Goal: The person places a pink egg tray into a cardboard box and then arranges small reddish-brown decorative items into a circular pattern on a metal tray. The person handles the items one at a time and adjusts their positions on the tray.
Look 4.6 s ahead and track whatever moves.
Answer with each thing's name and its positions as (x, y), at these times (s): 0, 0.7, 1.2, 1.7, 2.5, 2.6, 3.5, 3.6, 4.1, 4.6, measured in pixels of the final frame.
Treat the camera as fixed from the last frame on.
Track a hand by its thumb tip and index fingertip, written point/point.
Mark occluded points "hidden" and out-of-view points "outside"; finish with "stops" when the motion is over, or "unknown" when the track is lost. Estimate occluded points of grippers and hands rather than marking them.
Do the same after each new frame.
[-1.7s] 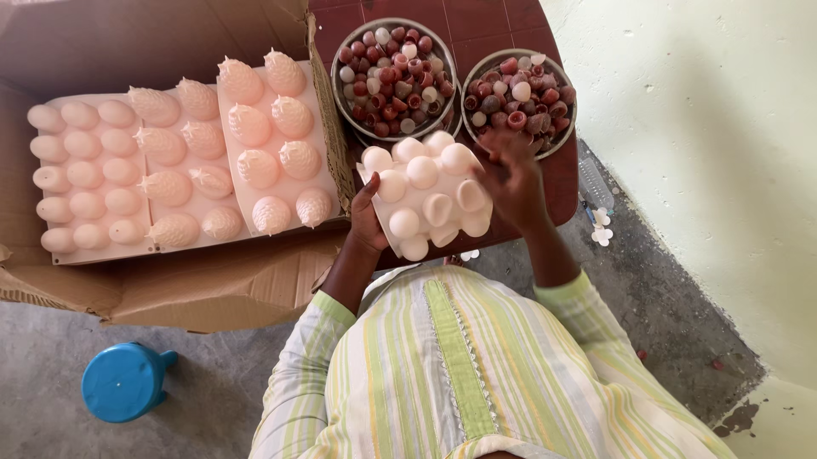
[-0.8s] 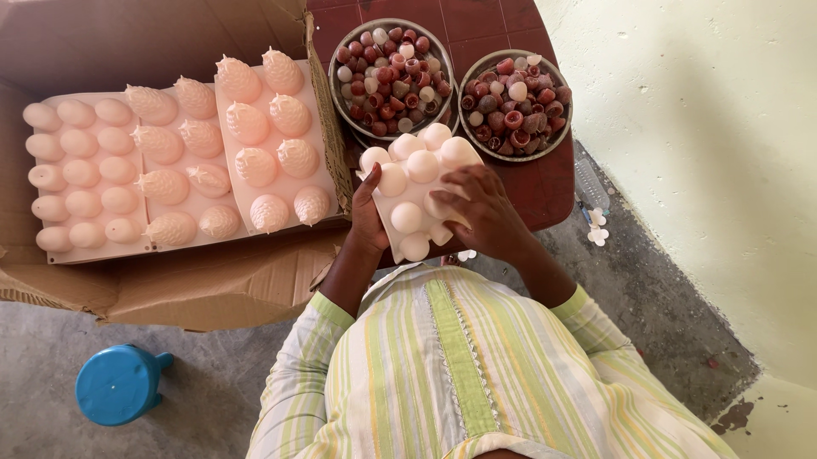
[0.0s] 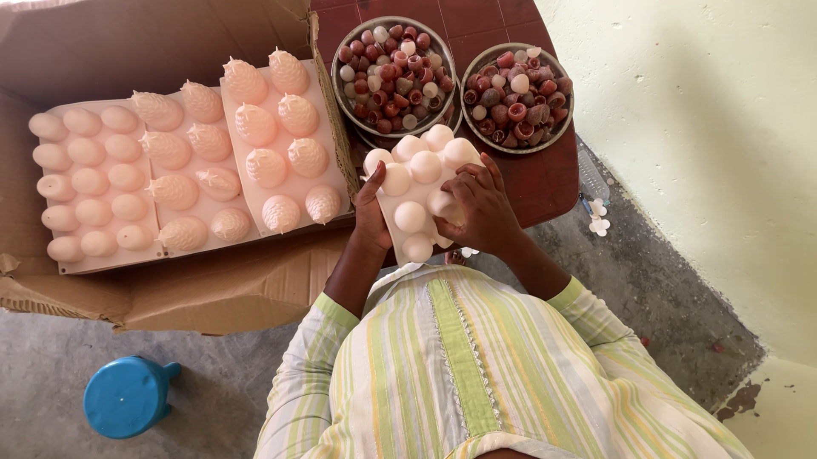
pink silicone egg tray: (424, 193) (430, 192) (436, 196) (448, 194) (451, 185) (453, 185) (478, 170) (471, 170) (491, 165) (449, 167)
right hand: (437, 219)/(447, 189) (474, 211)/(479, 171) (476, 209)/(493, 173) (510, 194)/(491, 189) (509, 181)/(481, 173) (507, 180)/(479, 173) (528, 158)/(509, 150) (520, 166)/(504, 158) (575, 145)/(535, 127) (538, 127)/(492, 119)

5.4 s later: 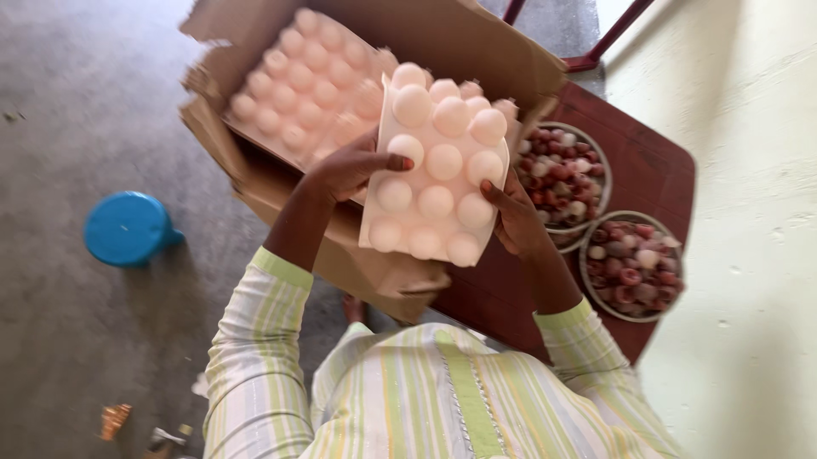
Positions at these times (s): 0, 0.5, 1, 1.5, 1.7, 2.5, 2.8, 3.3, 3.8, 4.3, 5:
pink silicone egg tray: (437, 170) (320, 76) (323, 73) (322, 67) (325, 61) (375, 65) stops
left hand: (387, 132)/(416, 141) (294, 61)/(282, 54) (290, 69)/(282, 59) (332, 89)/(328, 59) (339, 79)/(331, 42) (513, 203)/(526, 154) (559, 259)/(570, 218) (531, 309)/(530, 284) (522, 287)/(515, 261) (531, 271)/(521, 249) (519, 241)/(504, 225)
right hand: (504, 169)/(487, 143) (333, 92)/(362, 81) (329, 112)/(347, 91) (362, 138)/(375, 135) (406, 165)/(418, 159) (565, 284)/(567, 287) (607, 322)/(608, 321) (609, 326)/(609, 333) (552, 286)/(558, 272) (546, 275)/(545, 258) (547, 291)/(551, 272)

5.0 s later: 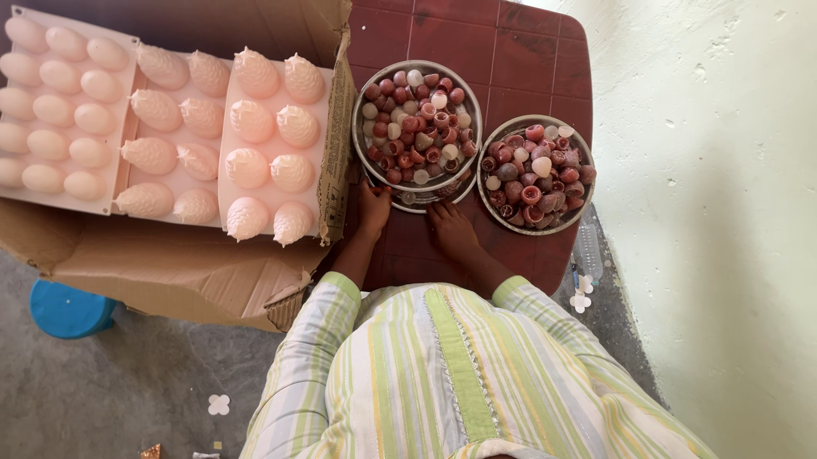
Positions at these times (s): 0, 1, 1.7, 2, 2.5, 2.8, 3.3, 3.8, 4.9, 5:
round metal tray with worn base: (417, 126) (431, 135) (428, 174) (416, 239) (406, 298) (412, 302) (420, 285) (421, 284) (408, 263) (409, 267)
round metal tray of red shells: (420, 199) (420, 199) (420, 199) (420, 199) (420, 167) (423, 156) (418, 149) stops
metal tray heaped with red and white shells: (536, 175) (550, 184) (546, 159) (540, 177) stops
left hand: (389, 189)/(370, 178) (384, 167)/(376, 156) (376, 211)/(375, 201) (364, 276)/(363, 264) (368, 340)/(361, 327) (374, 338)/(370, 327) (368, 312)/(373, 299) (360, 295)/(368, 292) (337, 263)/(357, 256) (338, 263)/(356, 255)
right hand: (434, 227)/(429, 207) (555, 237)/(558, 232) (560, 213)/(556, 218) (491, 237)/(479, 242) (449, 211)/(444, 213) (457, 191)/(453, 198) (480, 247)/(474, 243) (480, 249)/(468, 249) (469, 229)/(453, 230) (469, 226)/(454, 229)

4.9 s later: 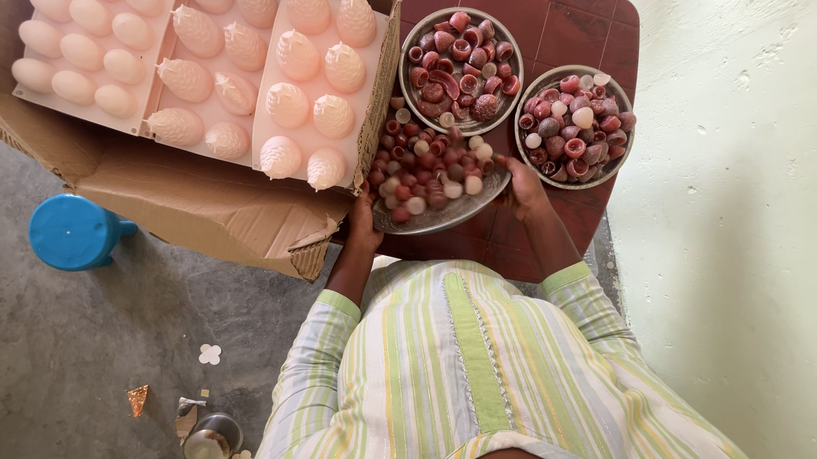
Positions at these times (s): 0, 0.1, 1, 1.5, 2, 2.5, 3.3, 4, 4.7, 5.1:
round metal tray with worn base: (437, 189) (437, 193) (468, 173) (477, 153) (537, 197) (520, 242) (512, 220) stops
small reddish-brown shell: hidden hidden hidden hidden hidden hidden hidden hidden (503, 205) (484, 187)
left hand: (364, 181)/(383, 180) (364, 182)/(382, 180) (390, 170)/(413, 180) (401, 168)/(411, 172) (406, 180)/(410, 179) (405, 199)/(388, 191) (420, 242)/(420, 224) (410, 228)/(411, 214) (462, 210)/(466, 189) (460, 210)/(460, 196)
right hand: (506, 159)/(487, 160) (507, 155)/(489, 158) (526, 142)/(516, 143) (504, 126)/(516, 120) (587, 222)/(593, 212) (540, 283)/(544, 278) (511, 243)/(515, 235) (427, 205)/(424, 192) (490, 212)/(501, 198) (479, 195)/(486, 180)

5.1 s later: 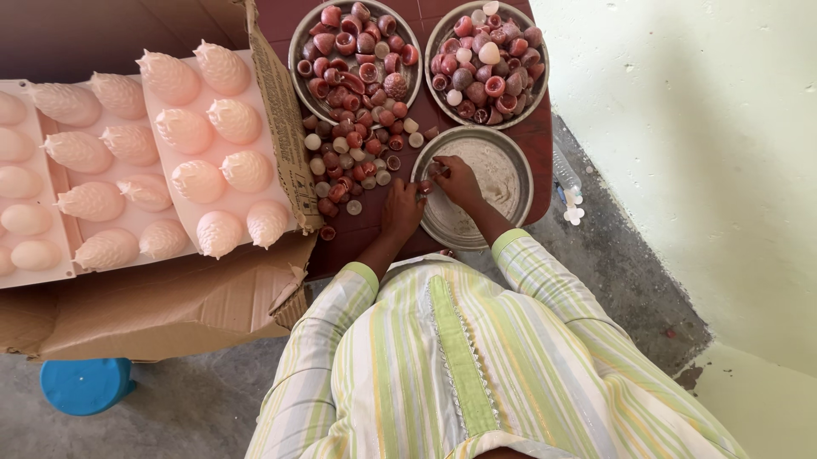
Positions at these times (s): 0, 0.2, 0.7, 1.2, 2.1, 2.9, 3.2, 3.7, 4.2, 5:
small reddish-brown shell: hidden hidden (435, 135) (442, 133) (437, 163) stops
left hand: (425, 200)/(417, 187) (426, 197)/(419, 187) (428, 191)/(419, 184) (403, 168)/(401, 155) (400, 148)/(403, 140) (400, 154)/(397, 141) (395, 150)/(393, 140) (404, 144)/(403, 135) (397, 151)/(398, 145) (400, 121)/(400, 110)
right hand: (436, 176)/(436, 158) (433, 176)/(434, 165) (438, 141)/(443, 133) (440, 137)/(445, 118) (449, 160)/(451, 151) (449, 159)/(454, 145) (448, 160)/(454, 147) (458, 160)/(461, 153) (444, 162)/(446, 152) (462, 165)/(471, 148)

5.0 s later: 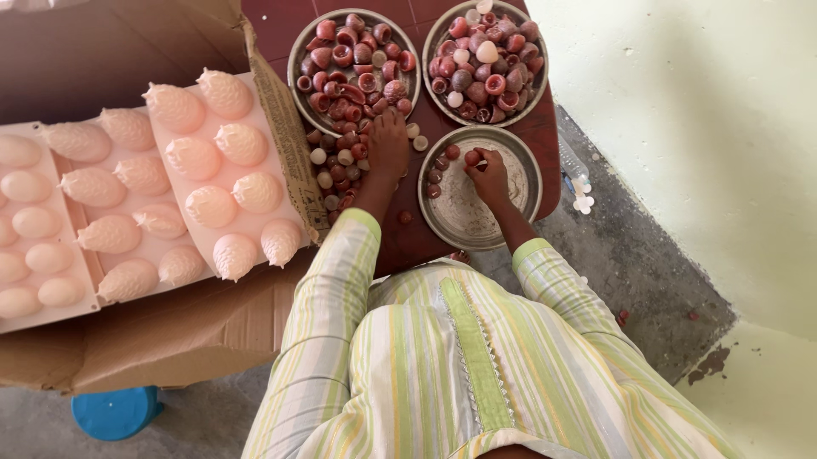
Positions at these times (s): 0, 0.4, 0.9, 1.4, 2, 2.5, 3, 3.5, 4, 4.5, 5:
small reddish-brown shell: (474, 158) (479, 152) (478, 141) stops
small reddish-brown shell: hidden hidden hidden hidden (443, 149) (481, 161) (485, 138) stops
left hand: (399, 129)/(398, 118) (405, 128)/(406, 114) (422, 144)/(418, 129) (428, 147)/(423, 131) (444, 154)/(438, 138) (453, 173)/(448, 159) (444, 171)/(438, 159) (418, 136)/(412, 118) (420, 111)/(416, 102) (388, 160)/(373, 148) (361, 148)/(356, 150)
right hand: (466, 167)/(474, 148) (475, 158)/(484, 139) (476, 142)/(483, 132) (477, 149)/(483, 132) (465, 157)/(471, 137) (476, 166)/(480, 154) (482, 146)/(490, 133) (485, 155)/(497, 142) (481, 171)/(490, 159) (403, 117)/(393, 99) (389, 105)/(387, 91)

